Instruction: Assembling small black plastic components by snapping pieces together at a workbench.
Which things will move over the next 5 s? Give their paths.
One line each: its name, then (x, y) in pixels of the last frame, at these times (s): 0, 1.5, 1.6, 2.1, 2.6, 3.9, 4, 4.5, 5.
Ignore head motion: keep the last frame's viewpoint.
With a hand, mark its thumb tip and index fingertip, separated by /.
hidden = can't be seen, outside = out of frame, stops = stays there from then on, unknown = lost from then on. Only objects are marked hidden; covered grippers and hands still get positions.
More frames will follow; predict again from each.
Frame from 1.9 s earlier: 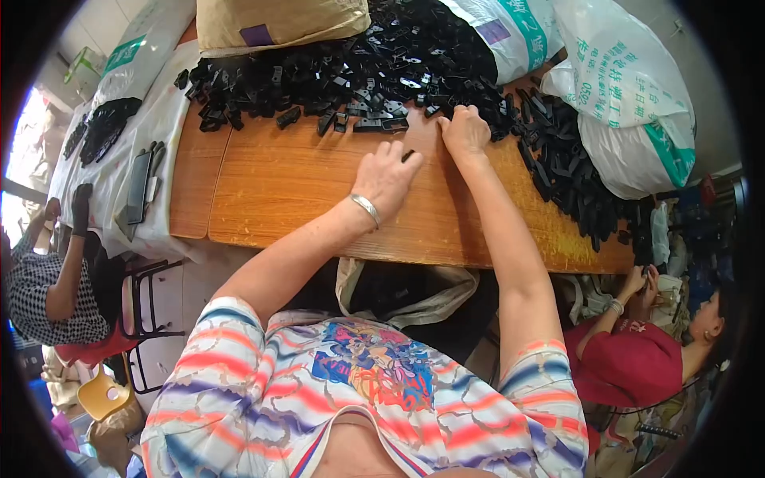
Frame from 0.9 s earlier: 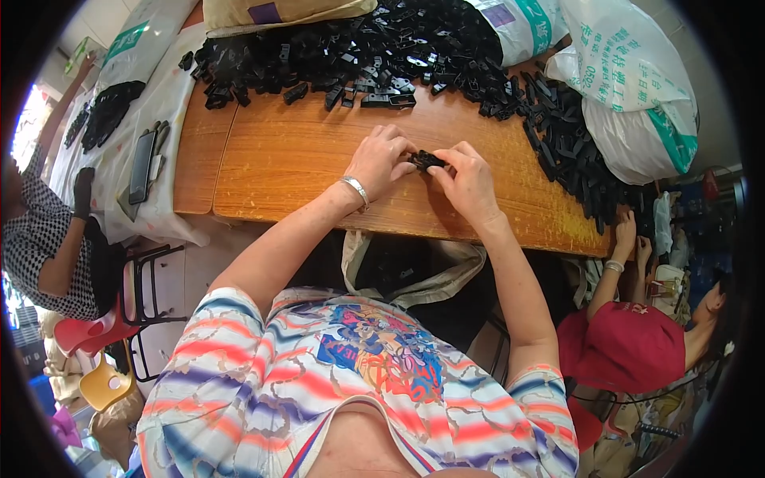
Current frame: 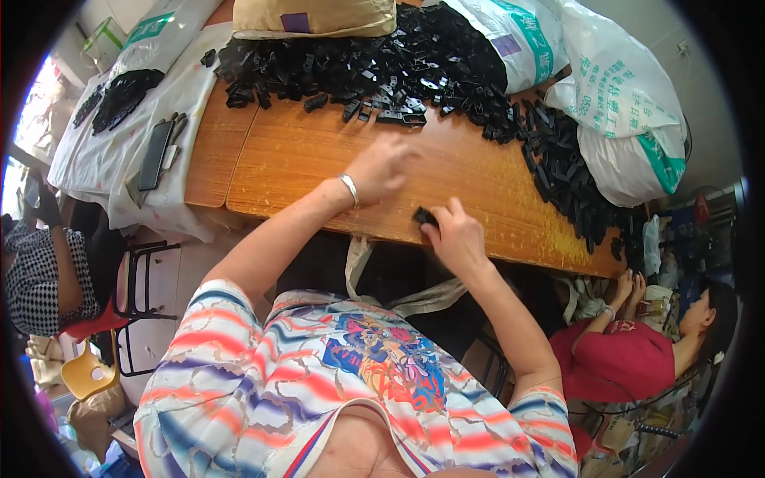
small black plastic insert: hidden (491, 157) (490, 161) (459, 192) (457, 195) hidden hidden hidden hidden
black plastic housing: hidden (461, 148) (461, 148) (461, 148) (461, 148) (444, 169) (441, 173) (435, 181) (428, 180)
small black plastic insert: hidden hidden hidden hidden hidden (492, 137) (490, 143) (465, 187) (460, 194)
left hand: (404, 172)/(417, 155) (433, 198)/(439, 172) (435, 205)/(447, 182) (438, 194)/(444, 180) (436, 196)/(441, 182) (435, 183)/(440, 164) (431, 177)/(441, 164) (417, 179)/(430, 173) (405, 180)/(411, 167)
right hand: (426, 227)/(432, 214) (488, 163)/(498, 157) (487, 167)/(496, 160) (458, 200)/(464, 188) (457, 200)/(458, 187) (497, 134)/(498, 131) (494, 140)/(496, 138) (470, 180)/(475, 181) (469, 197)/(466, 181)

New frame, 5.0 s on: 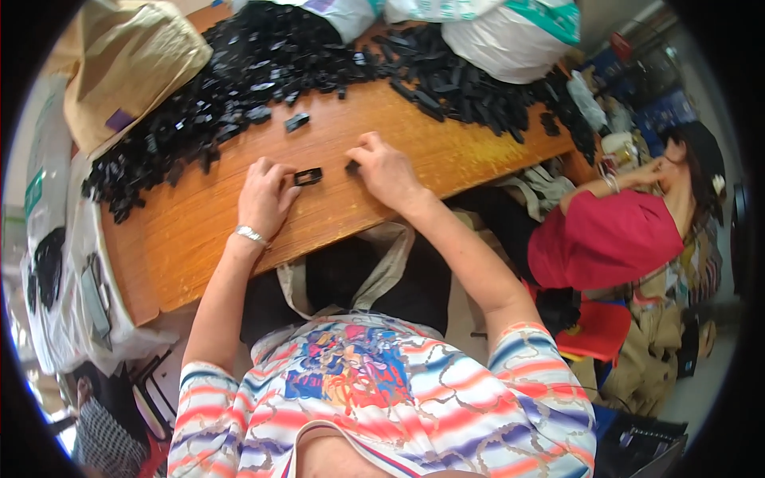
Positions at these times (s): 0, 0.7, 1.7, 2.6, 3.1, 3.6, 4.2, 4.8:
small black plastic insert: (353, 166) (315, 174) (313, 174) hidden hidden hidden hidden hidden
black plastic housing: (296, 122) (296, 122) (296, 122) (311, 157) (309, 168) stops
small black plastic insert: hidden hidden hidden (351, 91) (343, 154) (345, 147) (342, 147) (320, 169)
left hand: (292, 187)/(290, 172) (305, 184)/(299, 172) (303, 180)/(299, 167) (305, 156)/(304, 153) (311, 179)/(307, 164) (307, 181)/(300, 159) (306, 178)/(298, 164) (309, 178)/(303, 165)
right hand: (363, 164)/(351, 151) (319, 178)/(313, 165) (327, 184)/(320, 167) (358, 92)/(348, 81) (345, 150)/(347, 145) (344, 151)/(350, 141) (350, 155)/(345, 142) (332, 171)/(326, 162)

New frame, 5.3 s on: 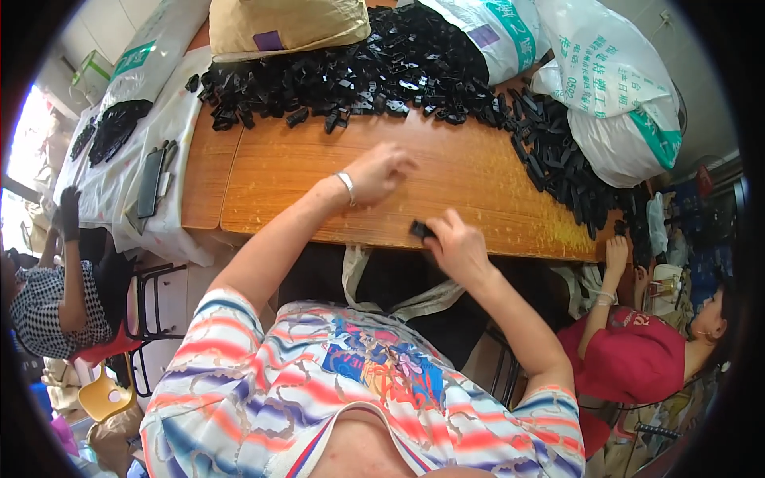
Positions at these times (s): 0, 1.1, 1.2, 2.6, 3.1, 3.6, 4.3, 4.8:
black plastic housing: hidden (399, 149) (398, 150) (392, 176) (394, 185) hidden hidden hidden
small black plastic insert: hidden (458, 126) (457, 128) (406, 174) (398, 188) hidden hidden hidden
black plastic housing: hidden (410, 139) (409, 138) (408, 137) (408, 137) (409, 138) (402, 171) (399, 170)
small black plastic insert: hidden (429, 141) (429, 141) (429, 141) (429, 141) (429, 141) (441, 160) (411, 170)
left hand: (397, 177)/(413, 169) (402, 149)/(405, 135) (402, 148)/(403, 134) (385, 181)/(386, 169) (387, 193)/(388, 178) (403, 140)/(405, 125) (392, 174)/(394, 160) (394, 174)/(392, 162)
right hand: (430, 241)/(430, 226) (460, 129)/(463, 120) (458, 134)/(465, 125) (402, 179)/(403, 167) (409, 195)/(403, 180) (435, 207)/(433, 197) (444, 165)/(449, 152) (408, 175)/(407, 162)

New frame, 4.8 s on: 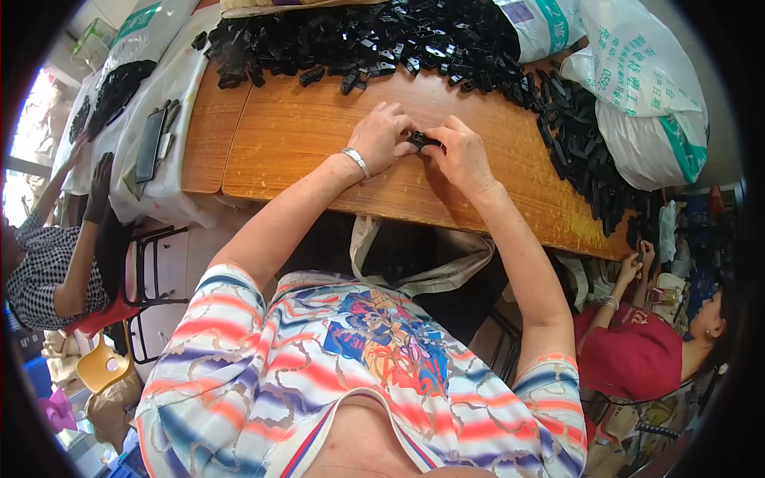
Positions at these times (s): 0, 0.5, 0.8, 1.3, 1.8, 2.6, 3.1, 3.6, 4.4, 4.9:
black plastic housing: (417, 140) (417, 168) hidden hidden hidden hidden hidden hidden hidden hidden
small black plastic insert: (432, 141) (422, 172) hidden hidden hidden hidden hidden hidden hidden hidden
black plastic housing: hidden hidden hidden (407, 133) (418, 137) (404, 149) (404, 153) hidden hidden hidden
small black plastic insert: hidden hidden hidden hidden (463, 108) (419, 149) (410, 156) hidden hidden hidden
black plastic housing: hidden hidden hidden (388, 107) (380, 108) (380, 108) (380, 108) (391, 116) (408, 126) (425, 140)
left hand: (411, 144)/(410, 130) (402, 142)/(404, 130) (352, 84)/(348, 75) (379, 101)/(375, 99) (428, 145)/(422, 130) (397, 155)/(393, 142) (395, 158)/(395, 146) (387, 124)/(386, 109) (403, 137)/(398, 122) (418, 147)/(422, 132)
right hand: (426, 146)/(426, 132) (429, 180)/(425, 161) (416, 256)/(413, 237) (471, 116)/(466, 110) (461, 112)/(468, 104) (419, 151)/(417, 141) (420, 162)/(414, 143) (432, 208)/(431, 198) (445, 110)/(450, 108) (453, 139)/(453, 125)

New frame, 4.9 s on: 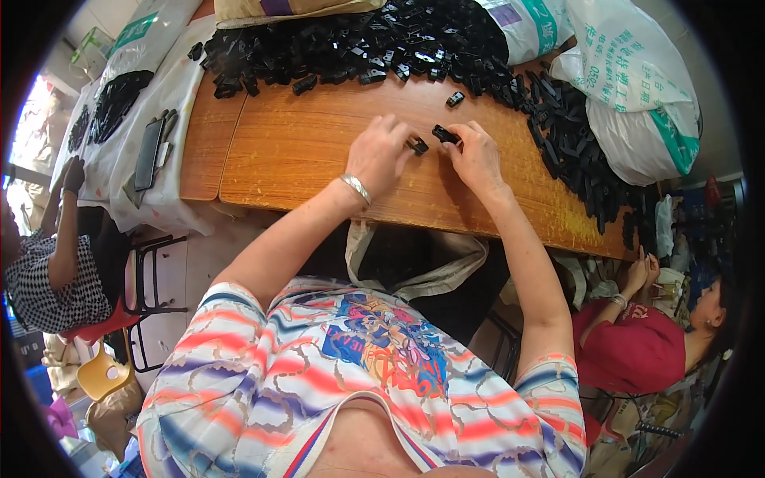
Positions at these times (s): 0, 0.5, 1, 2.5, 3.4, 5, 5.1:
small black plastic insert: (446, 135) (427, 143) (427, 142) hidden hidden hidden hidden
right hand: (446, 143)/(445, 130) (426, 149)/(423, 134) (428, 149)/(425, 134) (449, 353)/(452, 350) (423, 368)/(427, 363) (504, 278)/(514, 261) (477, 309)/(489, 296)

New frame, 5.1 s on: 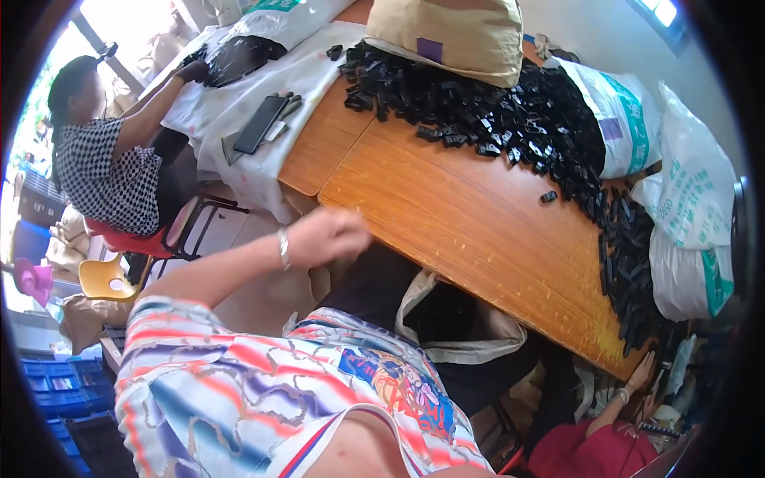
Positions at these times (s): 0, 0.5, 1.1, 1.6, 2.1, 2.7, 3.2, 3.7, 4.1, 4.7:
small black plastic insert: (549, 197) (549, 197) (549, 197) (545, 199) (509, 241) (506, 251) (493, 238) (481, 237) (476, 267) hidden
bunch of black plastic parts: hidden (435, 127) (501, 179) stops
black plastic housing: hidden hidden hidden (473, 196) (482, 232) (480, 233) (480, 235) (476, 234) (469, 260) hidden
left hand: (358, 245)/(355, 241) (431, 142)/(425, 99) (480, 196)/(491, 162) (467, 200)/(474, 189) (475, 235)/(487, 222) (473, 237)/(480, 219) (473, 241)/(477, 226) (472, 239)/(477, 226) (460, 235)/(473, 222) (486, 220)/(483, 215)
right hand: (486, 391)/(502, 383) (476, 389)/(478, 386) (484, 354)/(487, 356) (550, 202)/(548, 189) (509, 243)/(510, 235) (515, 246)/(524, 249) (491, 245)/(498, 234) (486, 250)/(491, 232) (475, 275)/(478, 256) (527, 259)/(530, 253)

